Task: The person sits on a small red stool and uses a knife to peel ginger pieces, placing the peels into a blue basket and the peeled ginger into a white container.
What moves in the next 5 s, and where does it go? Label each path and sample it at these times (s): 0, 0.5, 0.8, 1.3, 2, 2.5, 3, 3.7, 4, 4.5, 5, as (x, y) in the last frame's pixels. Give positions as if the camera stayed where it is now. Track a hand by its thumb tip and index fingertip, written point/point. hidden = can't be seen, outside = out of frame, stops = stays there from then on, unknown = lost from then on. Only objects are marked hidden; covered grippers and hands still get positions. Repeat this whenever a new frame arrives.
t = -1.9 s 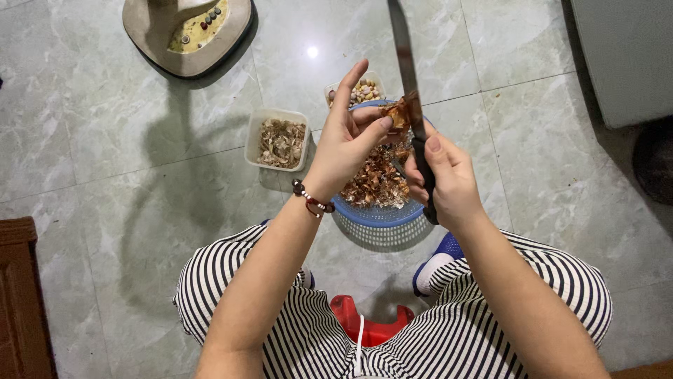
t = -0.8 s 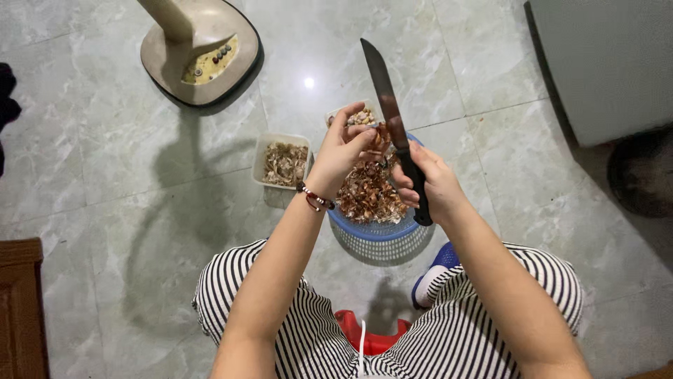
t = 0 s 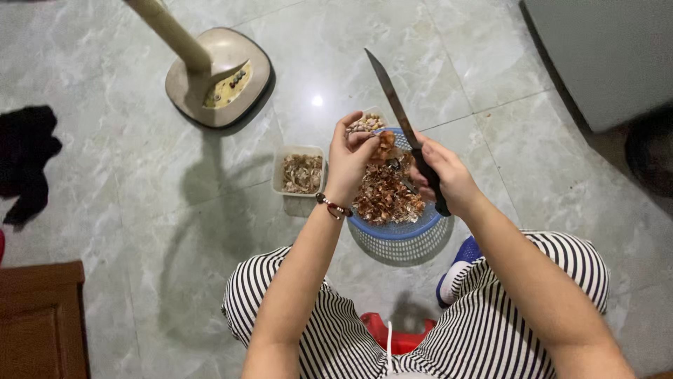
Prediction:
black-handled kitchen knife: (408, 132) (384, 136) (399, 128) (383, 143) (379, 142) (343, 145) (371, 131) (421, 134) (437, 129) (440, 125) (430, 119)
small brown-skinned ginger piece: (383, 142) (389, 136) (389, 134) (387, 136) (372, 147) (329, 156) (359, 155) (393, 156) (414, 147) (419, 149) (412, 145)
left hand: (375, 140)/(361, 115) (375, 137)/(365, 111) (384, 140)/(373, 106) (380, 142)/(372, 105) (367, 143)/(354, 114) (321, 160)/(309, 139) (355, 159)/(341, 132) (382, 157)/(375, 136) (369, 165)/(360, 150) (372, 188)/(361, 178) (364, 181)/(358, 171)
right hand: (427, 147)/(405, 132) (407, 162)/(401, 133) (417, 151)/(395, 135) (406, 166)/(401, 130) (397, 155)/(376, 143) (364, 153)/(352, 168) (362, 155)/(369, 163) (406, 153)/(409, 159) (421, 145)/(424, 153) (423, 147)/(424, 156) (416, 142)/(418, 150)

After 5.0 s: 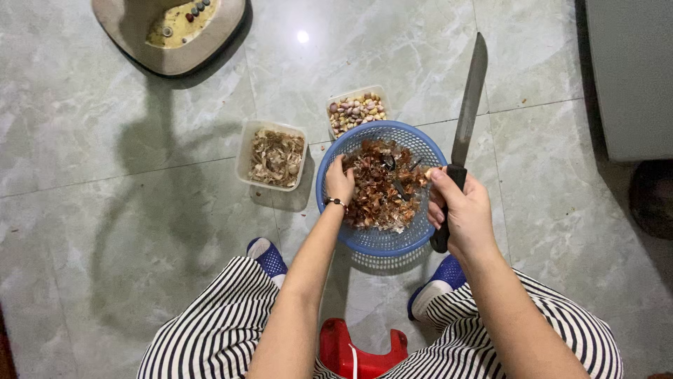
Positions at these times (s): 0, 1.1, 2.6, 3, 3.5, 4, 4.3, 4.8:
black-handled kitchen knife: (461, 145) (455, 147) (401, 161) (433, 166) (424, 195) (410, 171) (415, 155) (409, 159)
small brown-skinned ginger piece: (430, 174) (417, 183) (401, 172) (410, 166) (401, 168) (385, 179) (386, 167) (394, 148)
left hand: (349, 168)/(344, 156) (405, 192)/(395, 155) (391, 172)/(358, 108) (398, 173)/(360, 105) (399, 169)/(362, 104) (382, 180)/(345, 134) (383, 168)/(336, 125) (384, 152)/(342, 106)
right hand: (436, 172)/(436, 182) (428, 181)/(423, 188) (423, 197)/(410, 165) (459, 187)/(434, 194) (430, 201)/(417, 160) (430, 189)/(404, 179) (440, 167)/(413, 182) (432, 182)/(407, 188)

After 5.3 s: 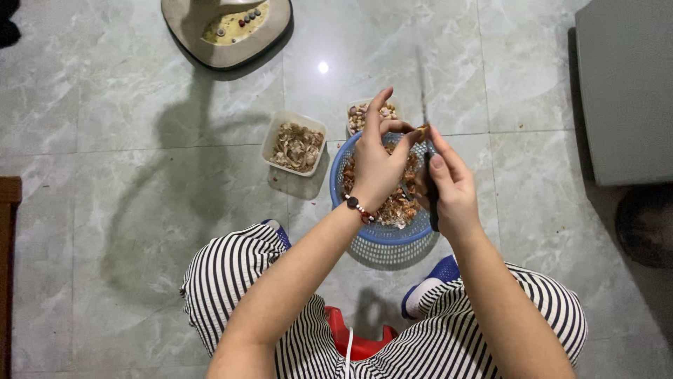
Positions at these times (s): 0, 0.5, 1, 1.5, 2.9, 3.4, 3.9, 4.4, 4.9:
black-handled kitchen knife: (429, 139) (417, 135) (442, 130) (424, 125) (408, 145) (412, 141) (418, 133) stops
small brown-skinned ginger piece: (423, 132) (416, 142) (424, 136) (420, 138) (412, 145) (417, 141) (424, 136) (422, 134) (420, 131)
left hand: (410, 136)/(388, 86) (400, 145)/(389, 87) (415, 134)/(386, 83) (408, 133)/(386, 99) (402, 141)/(402, 114) (403, 143)/(396, 107) (415, 146)/(401, 90) (407, 147)/(375, 81) (406, 141)/(375, 78)
right hand: (436, 159)/(429, 130) (430, 161)/(419, 140) (461, 149)/(437, 164) (439, 155)/(420, 134) (424, 176)/(419, 146) (423, 171)/(424, 143) (430, 170)/(435, 134) (427, 166)/(426, 137) (428, 166)/(432, 129)

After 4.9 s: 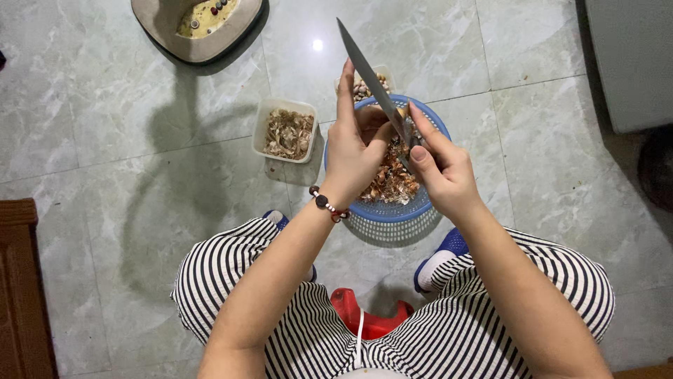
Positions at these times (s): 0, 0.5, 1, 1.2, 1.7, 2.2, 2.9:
black-handled kitchen knife: (394, 116) (381, 118) (373, 129) (398, 118) (394, 142) (390, 160) (390, 160)
left hand: (388, 125)/(344, 64) (364, 117)/(357, 100) (363, 105)/(359, 99) (359, 110)/(350, 102) (364, 130)/(347, 114) (370, 129)/(363, 119) (362, 108)/(364, 102)
right hand: (412, 149)/(413, 109) (393, 155)/(417, 100) (384, 158)/(409, 109) (402, 136)/(428, 101) (395, 155)/(413, 127) (409, 140)/(401, 137) (432, 116)/(406, 120)

